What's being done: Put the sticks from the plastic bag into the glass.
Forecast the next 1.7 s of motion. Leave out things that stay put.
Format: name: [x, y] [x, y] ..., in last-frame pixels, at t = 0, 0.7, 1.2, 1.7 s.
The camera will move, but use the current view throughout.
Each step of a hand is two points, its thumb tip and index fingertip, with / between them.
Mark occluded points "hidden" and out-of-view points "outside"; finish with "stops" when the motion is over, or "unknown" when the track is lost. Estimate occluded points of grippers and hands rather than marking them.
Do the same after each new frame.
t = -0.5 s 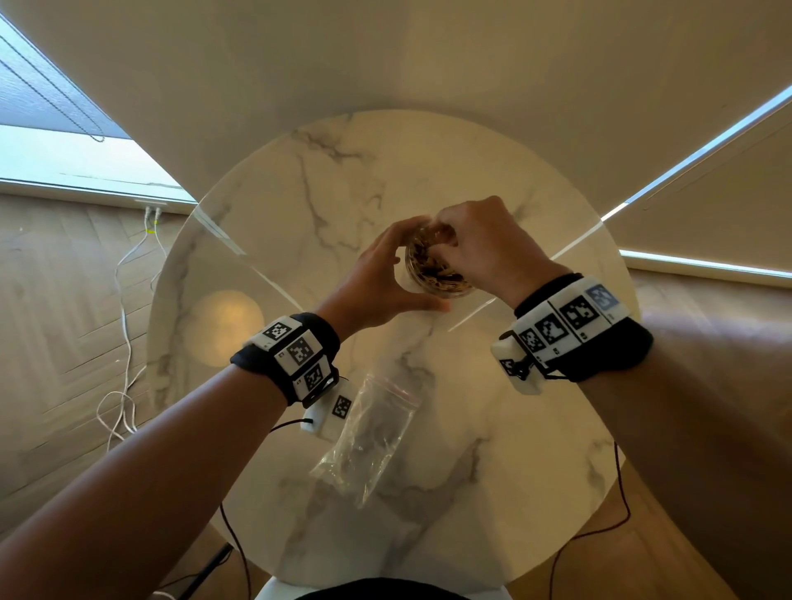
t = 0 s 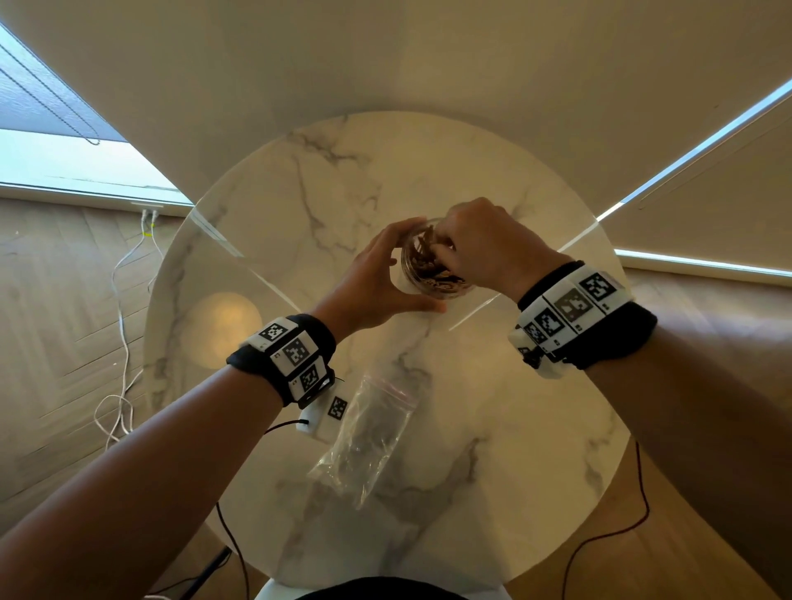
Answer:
left hand: [444, 306]/[421, 224] [442, 306]/[421, 224] [440, 307]/[420, 225] [416, 322]/[395, 252]
right hand: [435, 243]/[434, 242] [444, 248]/[429, 248] [444, 267]/[432, 271] [434, 291]/[425, 280]

